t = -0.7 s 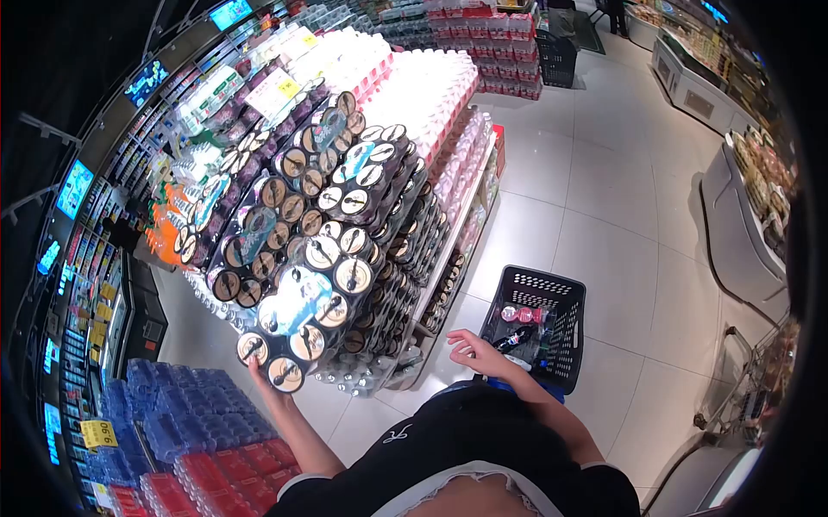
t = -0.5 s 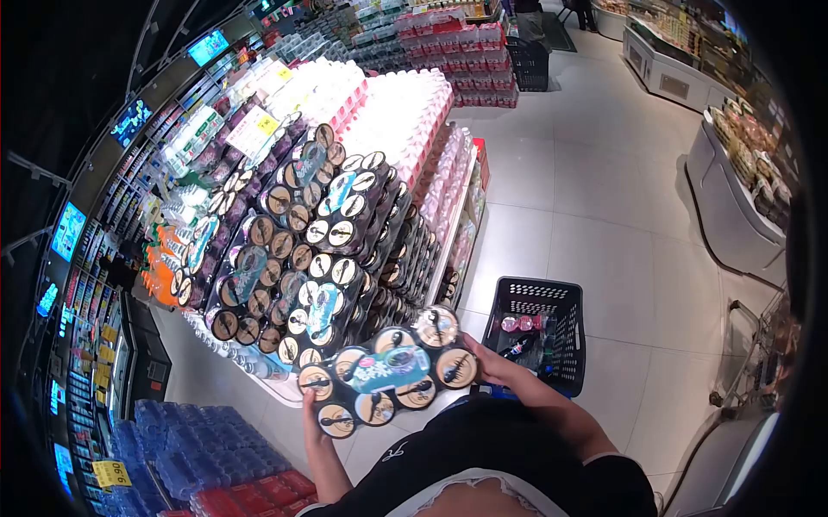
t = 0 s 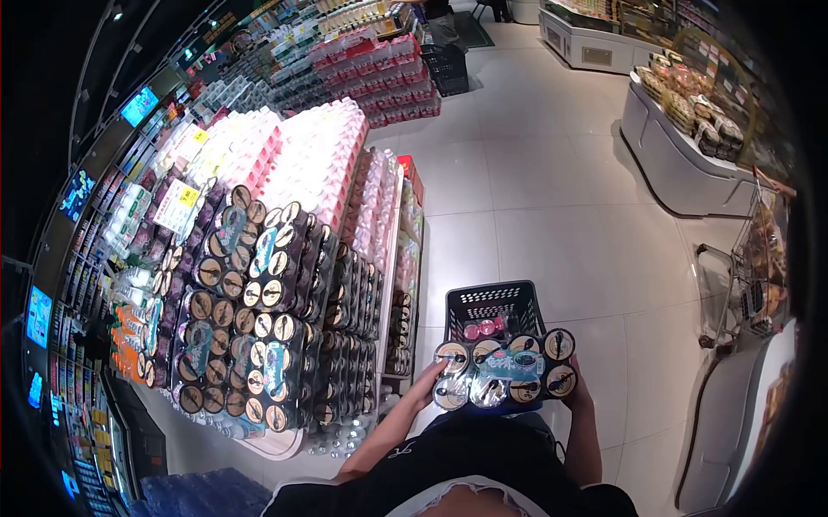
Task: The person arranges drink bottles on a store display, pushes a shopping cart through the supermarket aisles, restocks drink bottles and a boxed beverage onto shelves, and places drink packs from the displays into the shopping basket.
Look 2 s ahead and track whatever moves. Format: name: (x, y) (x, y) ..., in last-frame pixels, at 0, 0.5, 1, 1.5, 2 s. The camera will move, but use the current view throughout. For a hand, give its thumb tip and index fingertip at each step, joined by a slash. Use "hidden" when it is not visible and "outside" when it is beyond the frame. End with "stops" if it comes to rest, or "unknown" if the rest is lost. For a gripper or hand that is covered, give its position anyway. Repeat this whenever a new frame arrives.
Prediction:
multipack of dark drink cups with beige lids: (506, 371) (504, 378) (492, 384) stops
left hand: (446, 358)/(459, 363) (464, 375)/(463, 377) (453, 378)/(456, 387) (458, 381)/(461, 389) (457, 388)/(454, 396)
right hand: (573, 355)/(552, 352) (562, 369)/(546, 373) (536, 373)/(524, 377) (533, 373)/(525, 376) (528, 369)/(534, 377)

